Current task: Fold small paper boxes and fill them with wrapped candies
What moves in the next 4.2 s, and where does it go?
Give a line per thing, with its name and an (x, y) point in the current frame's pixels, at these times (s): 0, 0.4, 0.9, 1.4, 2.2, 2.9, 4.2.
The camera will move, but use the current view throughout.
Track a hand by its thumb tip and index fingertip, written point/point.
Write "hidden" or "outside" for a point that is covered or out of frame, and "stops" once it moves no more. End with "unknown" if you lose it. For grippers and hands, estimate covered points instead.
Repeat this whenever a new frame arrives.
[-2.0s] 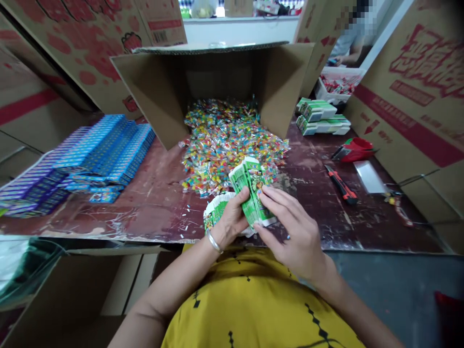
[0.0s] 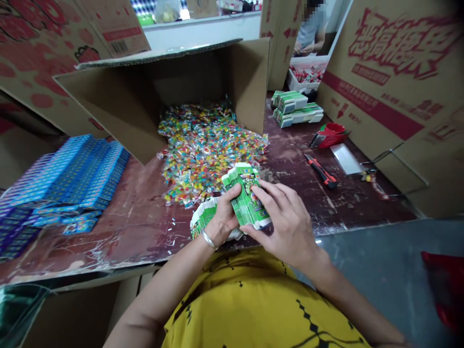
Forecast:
small stack of flat green boxes: (246, 196) (257, 191) (298, 181) (287, 190) (255, 202) (255, 207) (248, 212)
fanned row of flat green boxes: (204, 218) (204, 218) (222, 228) (217, 233) (210, 232) (208, 225) (204, 219)
left hand: (242, 185)/(250, 185) (267, 187)/(263, 183) (268, 197)/(264, 204) (257, 232)/(251, 221) (240, 209)/(234, 212) (207, 201)/(206, 190) (222, 245)/(213, 213)
right hand: (245, 228)/(253, 188) (251, 214)/(265, 179) (290, 188)/(296, 175) (285, 194)/(286, 184) (246, 210)/(257, 189) (251, 201)/(251, 195) (236, 209)/(240, 192)

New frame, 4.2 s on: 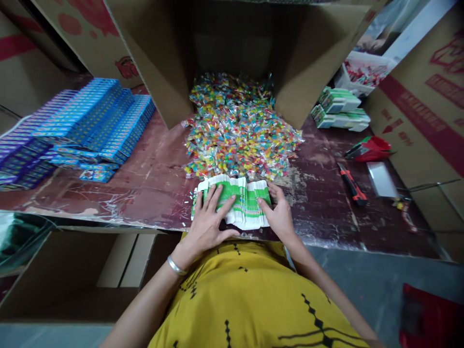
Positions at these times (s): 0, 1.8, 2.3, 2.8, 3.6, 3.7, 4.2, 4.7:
fanned row of flat green boxes: (222, 200) (289, 202) stops
thick bundle of flat green boxes: (339, 101) (339, 101) (335, 96) (371, 108) (330, 203) (323, 206) (332, 219) (330, 217)
red and black utility knife: (352, 185) (352, 185) (352, 185) (352, 185) (352, 185) (352, 185) (348, 180) (368, 235)
white paper band: hidden hidden hidden (383, 99) (353, 200) (342, 201) (360, 209) (360, 209)
left hand: (239, 231)/(236, 197) (254, 207)/(262, 182) unknown
right hand: (260, 199)/(267, 184) (333, 116)/(342, 108) (324, 95)/(346, 88) (351, 126)/(397, 93) (350, 206)/(325, 212) (351, 209)/(334, 220) (351, 183)/(359, 182) (384, 244)/(373, 222)

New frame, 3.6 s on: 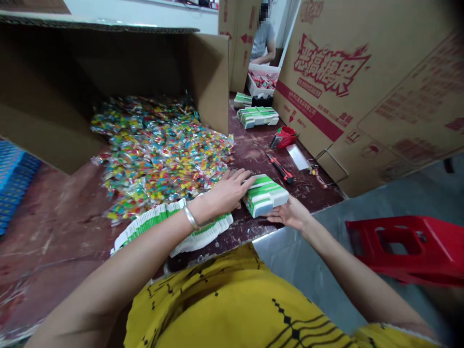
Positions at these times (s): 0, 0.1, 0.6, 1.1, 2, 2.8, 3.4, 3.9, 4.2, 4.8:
thick bundle of flat green boxes: (265, 194) (262, 199) (272, 206) (271, 206) (273, 205) (273, 205) (273, 203) (274, 197) stops
red and black utility knife: (281, 169) (281, 169) (279, 167) (298, 208) (284, 217) (287, 214) stops
white paper band: (265, 191) (261, 194) (274, 196) stops
left hand: (238, 203)/(256, 180) (239, 201)/(262, 178) (248, 207)/(279, 185) (251, 212)/(276, 185) (251, 213)/(274, 188) (252, 211)/(273, 188) (259, 219)/(271, 179) (281, 218)/(260, 182) (276, 211)/(260, 186) (276, 211)/(261, 189)
right hand: (279, 191)/(265, 203) (281, 193)/(275, 207) (279, 170)/(284, 167) (305, 213)/(295, 198) (291, 227)/(284, 209) (291, 225)/(282, 208) (289, 223)/(281, 206) stops

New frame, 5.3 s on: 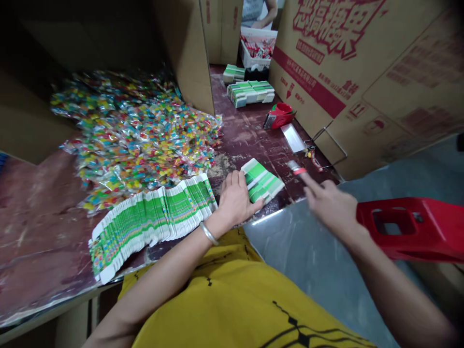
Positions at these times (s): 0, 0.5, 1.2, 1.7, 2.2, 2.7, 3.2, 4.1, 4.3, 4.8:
red and black utility knife: (304, 177) (301, 175) (273, 163) (273, 163) (273, 163) (273, 163) (273, 163) (294, 186) stops
white paper band: (258, 180) (258, 180) (252, 183) (249, 186) (255, 181) (265, 172) (260, 184) stops
left hand: (263, 199)/(246, 174) (264, 198)/(245, 172) (264, 199)/(245, 175) (264, 200)/(244, 175) (257, 180)/(246, 165) (257, 173)/(263, 170) (258, 171)/(263, 170) (256, 168)/(260, 167) stops
right hand: (306, 193)/(302, 177) (293, 188)/(299, 171) (254, 183)/(264, 175) (257, 180)/(260, 183) (261, 181)/(269, 185) (271, 162)/(280, 171) (282, 149)/(282, 162) (296, 192)/(292, 184) (295, 187)/(292, 178) (296, 189)/(293, 179)

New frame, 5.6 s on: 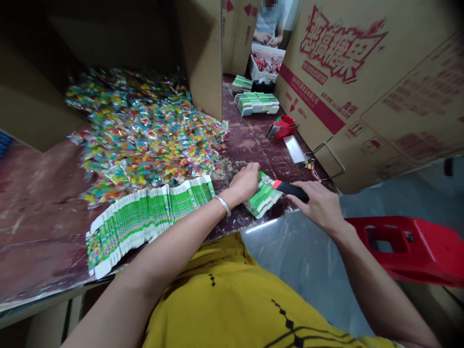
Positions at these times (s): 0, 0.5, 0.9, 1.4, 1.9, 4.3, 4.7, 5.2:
thick bundle of flat green boxes: (262, 194) (262, 194) (264, 194) (260, 195) (262, 195) (243, 183) stops
red and black utility knife: (291, 190) (315, 174) (290, 175) (284, 173) stops
white paper band: (265, 184) (265, 184) (265, 184) (253, 194) (268, 184) hidden hidden hidden
left hand: (256, 173)/(259, 174) (256, 174)/(260, 173) (255, 177)/(263, 172) (249, 203)/(267, 175) (243, 204)/(272, 179) (109, 306)/(120, 302) (224, 230)/(223, 230) (221, 223)/(229, 215)
right hand: (290, 196)/(290, 185) (315, 181)/(322, 173) (290, 172)/(289, 166) (269, 176)/(266, 177) (276, 174)/(270, 179) (265, 163)/(265, 163) (273, 158)/(268, 158) (271, 157)/(266, 157)

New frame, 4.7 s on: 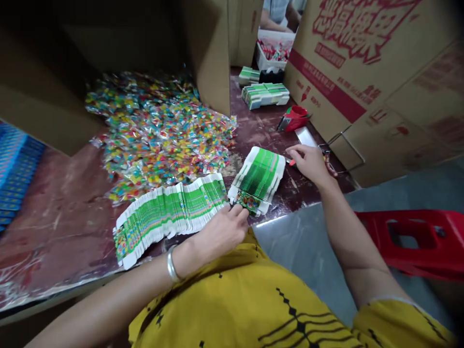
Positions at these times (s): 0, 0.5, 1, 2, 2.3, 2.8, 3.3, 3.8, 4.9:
thick bundle of flat green boxes: (257, 179) (257, 179) (262, 173) (263, 171) (263, 169) (263, 170) (245, 172) (247, 179) (260, 188)
left hand: (241, 229)/(239, 229) (237, 222)/(244, 214) (252, 187)/(250, 189) (258, 184)/(272, 175) (257, 184)/(267, 180) (252, 191)/(264, 187) (253, 177)/(251, 160) (237, 173)/(247, 171) (261, 198)/(262, 197)
right hand: (291, 152)/(285, 153) (288, 152)/(282, 152) (277, 149)/(272, 150) (279, 173)/(272, 150) (278, 171)/(271, 151) (268, 173)/(266, 149) (262, 173)/(263, 152) (270, 168)/(273, 149) (265, 202)/(271, 175)

